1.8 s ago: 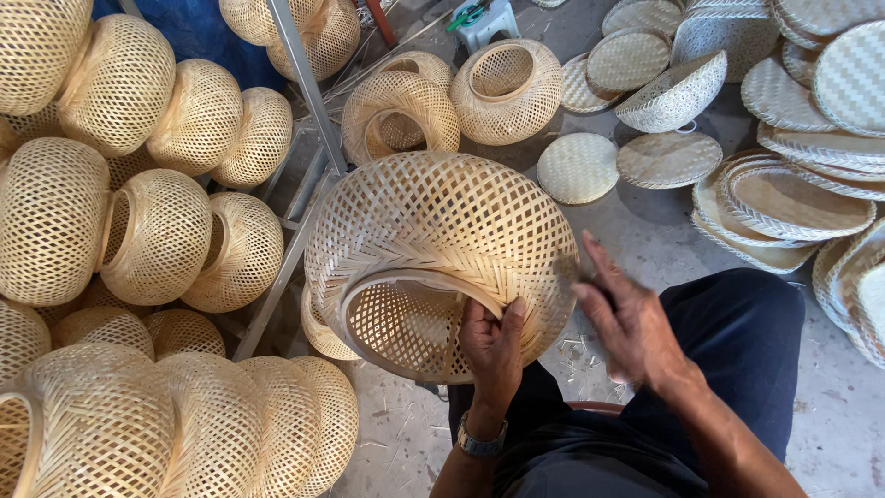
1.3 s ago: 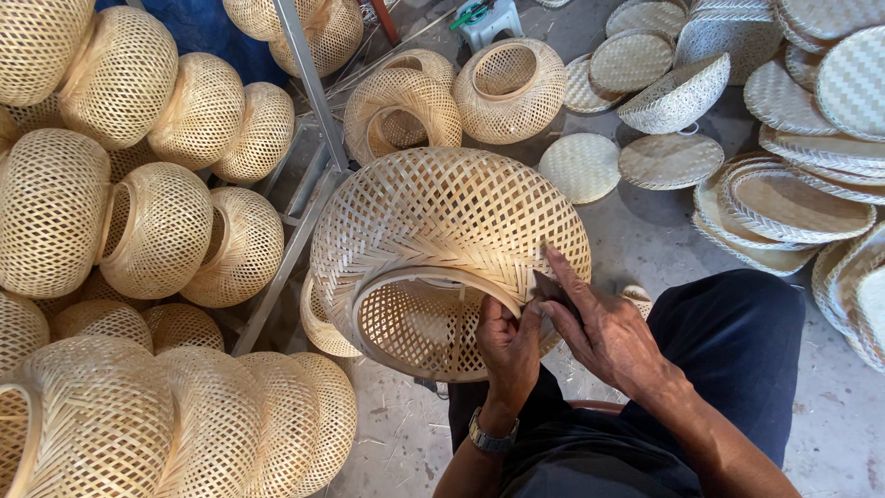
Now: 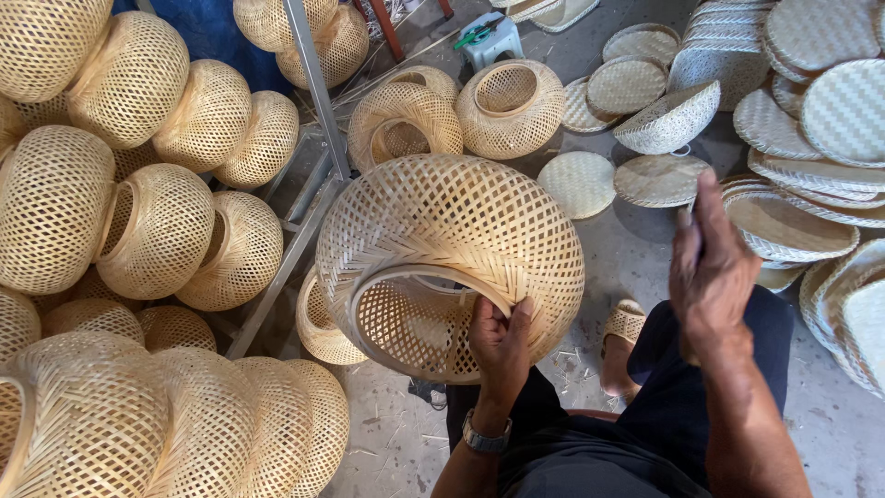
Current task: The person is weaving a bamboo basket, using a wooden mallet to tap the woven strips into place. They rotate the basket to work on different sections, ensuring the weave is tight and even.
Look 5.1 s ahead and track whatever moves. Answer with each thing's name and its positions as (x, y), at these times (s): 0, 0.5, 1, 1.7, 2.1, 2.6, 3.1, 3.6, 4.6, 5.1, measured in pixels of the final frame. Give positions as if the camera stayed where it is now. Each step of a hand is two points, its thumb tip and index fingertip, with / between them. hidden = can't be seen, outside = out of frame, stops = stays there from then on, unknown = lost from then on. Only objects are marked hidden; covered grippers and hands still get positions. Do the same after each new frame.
knife with wooden handle: (697, 238) (582, 301) (614, 277) (653, 247) (583, 298) (573, 299) (607, 335) (637, 368) (653, 358) (661, 352)
left hand: (525, 304)/(517, 288) (521, 305)/(512, 288) (523, 305)/(516, 289) (501, 305)/(492, 284) (503, 306)/(497, 289) (503, 307)/(496, 288) (504, 305)/(497, 287) (494, 295)/(488, 282) (517, 303)/(508, 287) (494, 296)/(487, 281)
right hand: (679, 222)/(702, 181) (567, 311)/(580, 248) (550, 309)/(548, 256) (640, 247)/(658, 214) (565, 307)/(572, 254) (555, 308)/(563, 244) (557, 292)/(553, 253) (590, 289)/(596, 253) (547, 302)/(546, 257) (629, 257)/(632, 232)

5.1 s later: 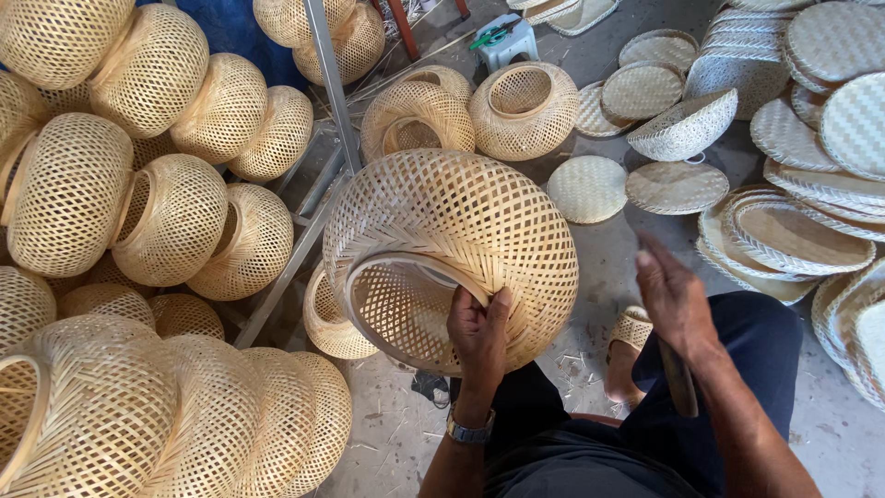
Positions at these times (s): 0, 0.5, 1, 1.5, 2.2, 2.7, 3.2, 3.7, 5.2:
large round woven bamboo basket: (451, 259) (455, 258) (457, 256) (462, 256) (466, 256) (471, 255) (473, 254) (484, 248) (463, 251)
knife with wooden handle: (669, 357) (592, 292) (573, 289) (561, 294) (636, 360) (609, 332) (609, 332) (639, 349) (592, 369)
left hand: (503, 294)/(497, 279) (502, 292)/(496, 277) (506, 294)/(501, 277) (510, 296)/(504, 274) (512, 294)/(504, 273) (530, 299)/(520, 280) (534, 299)/(527, 283) (551, 301)/(534, 269) (537, 295)/(516, 258)
right hand: (640, 261)/(644, 236) (577, 303)/(583, 244) (556, 301)/(561, 234) (554, 307)/(546, 258) (581, 297)/(587, 266) (559, 307)/(551, 263) (559, 303)/(555, 267) (637, 285)/(603, 261) (586, 312)/(548, 281)

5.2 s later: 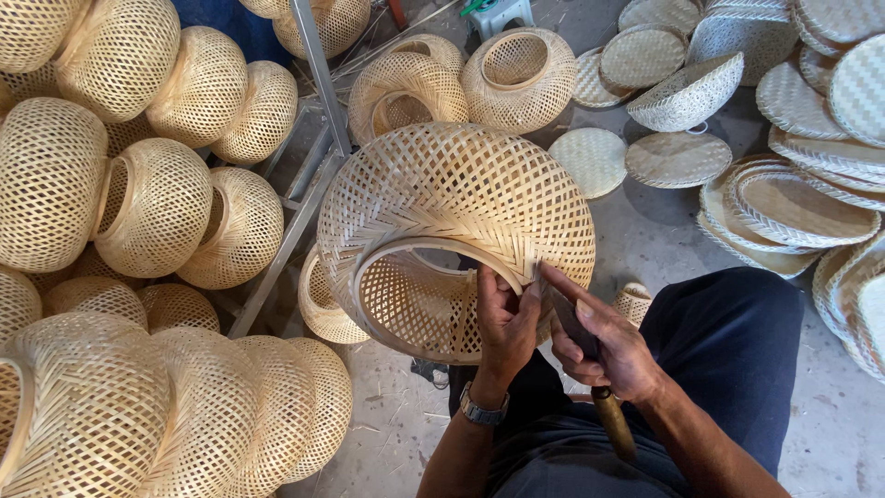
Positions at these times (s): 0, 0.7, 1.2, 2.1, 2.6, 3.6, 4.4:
knife with wooden handle: (592, 362) (605, 373) (600, 375) (585, 371) (576, 290) (606, 359) (609, 359)
left hand: (534, 286)/(511, 247) (536, 288)/(518, 255) (535, 290)/(512, 254) (522, 282)/(509, 255) (536, 286)/(516, 256) (535, 291)/(517, 263) (553, 292)/(523, 260)
right hand: (586, 304)/(545, 271) (608, 301)/(551, 285) (574, 324)/(547, 278) (555, 337)/(536, 276) (583, 308)/(568, 264) (582, 293)/(564, 315) (577, 298)/(563, 311)

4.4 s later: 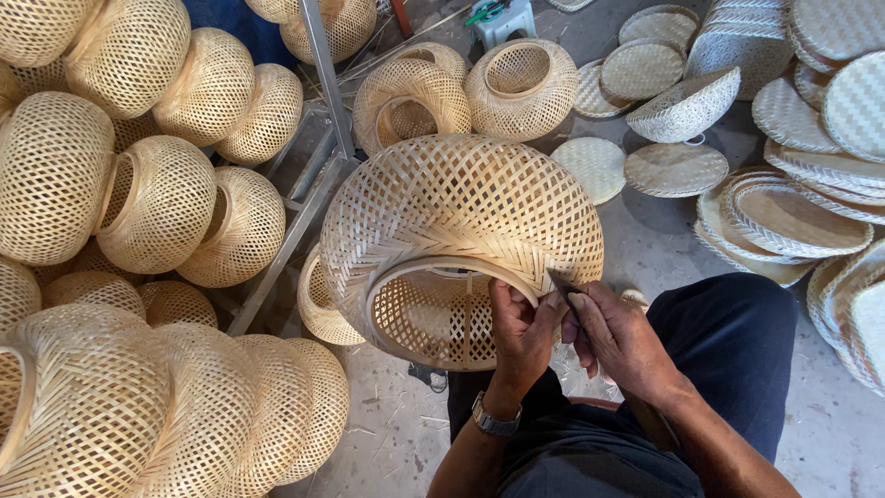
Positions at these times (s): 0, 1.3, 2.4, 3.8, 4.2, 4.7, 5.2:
knife with wooden handle: (608, 360) (623, 354) (553, 280) (547, 269) (542, 267) (537, 264) (531, 268)
left hand: (554, 293)/(524, 261) (537, 285)/(511, 252) (510, 280)/(508, 259) (500, 283)/(496, 258) (498, 279)/(496, 259) stops
right hand: (578, 300)/(564, 312) (610, 284)/(588, 301) (554, 303)/(564, 293) (569, 300)/(554, 287) (564, 297)/(548, 288) (553, 297)/(555, 306) (576, 304)/(554, 283)

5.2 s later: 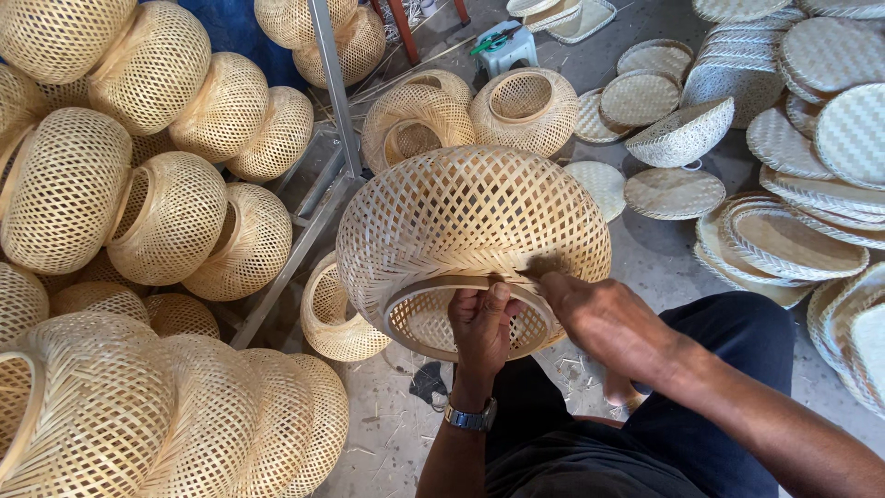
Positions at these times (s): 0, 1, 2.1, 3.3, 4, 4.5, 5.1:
large round woven bamboo basket: (473, 249) (477, 250) (481, 247) (488, 255) (496, 258) (500, 261) (492, 240)
knife with wooden handle: (535, 278) (591, 364) (635, 344) (711, 283) (714, 273) (656, 258) (667, 322)
left hand: (499, 288)/(498, 273) (513, 286)/(507, 273) (513, 275)/(498, 257) (530, 256)/(536, 232) (535, 264)/(543, 245) (559, 286)/(554, 255) (560, 296)/(555, 273)
right hand: (578, 314)/(557, 293) (546, 338)/(532, 278) (609, 297)/(600, 266) (589, 301)/(570, 237) (613, 243)/(590, 207) (635, 264)/(650, 211) (589, 311)/(587, 245)

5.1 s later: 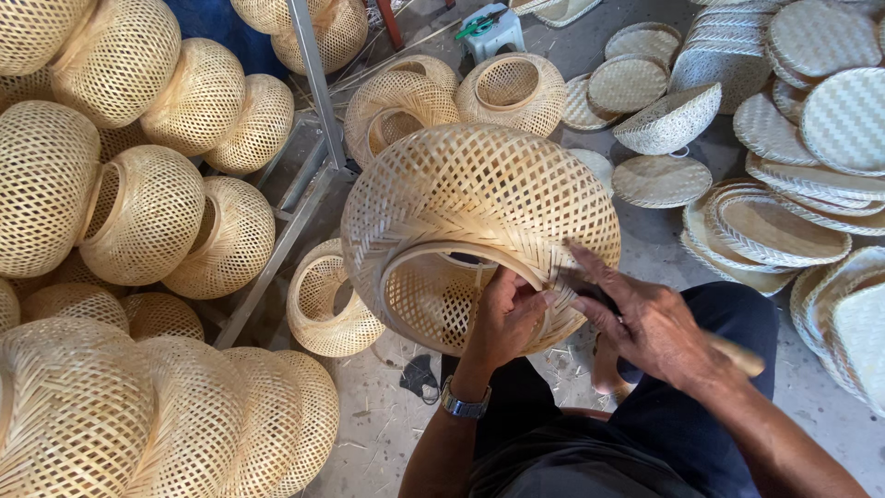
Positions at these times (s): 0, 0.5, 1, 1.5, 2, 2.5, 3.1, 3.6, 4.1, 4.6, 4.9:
large round woven bamboo basket: (480, 238) (473, 244) (515, 255) (525, 259) (525, 258) (525, 257) (504, 256) (497, 256) (495, 253) (486, 258) (486, 260)
knife with wooden handle: (658, 321) (582, 292) (724, 260) (739, 257) (741, 252) (721, 277) (698, 305) (708, 284) (656, 291) (606, 298) (657, 330)
left hand: (549, 294)/(544, 270) (520, 277)/(529, 255) (533, 266)/(553, 262) (576, 305)/(572, 255) (577, 304)/(574, 259) (572, 304)/(566, 261) (575, 309)/(562, 265) (566, 307)/(552, 263) (564, 308)/(550, 266) (562, 310)/(543, 271) (563, 315)/(548, 277)
right hand: (580, 310)/(577, 242) (564, 301)/(569, 245) (599, 303)/(565, 249) (605, 307)/(565, 260) (621, 300)/(563, 275) (665, 204)/(651, 195) (596, 306)/(578, 243) (623, 267)/(593, 236) (654, 242)/(655, 207) (602, 319)/(605, 258) (580, 311)/(569, 255)

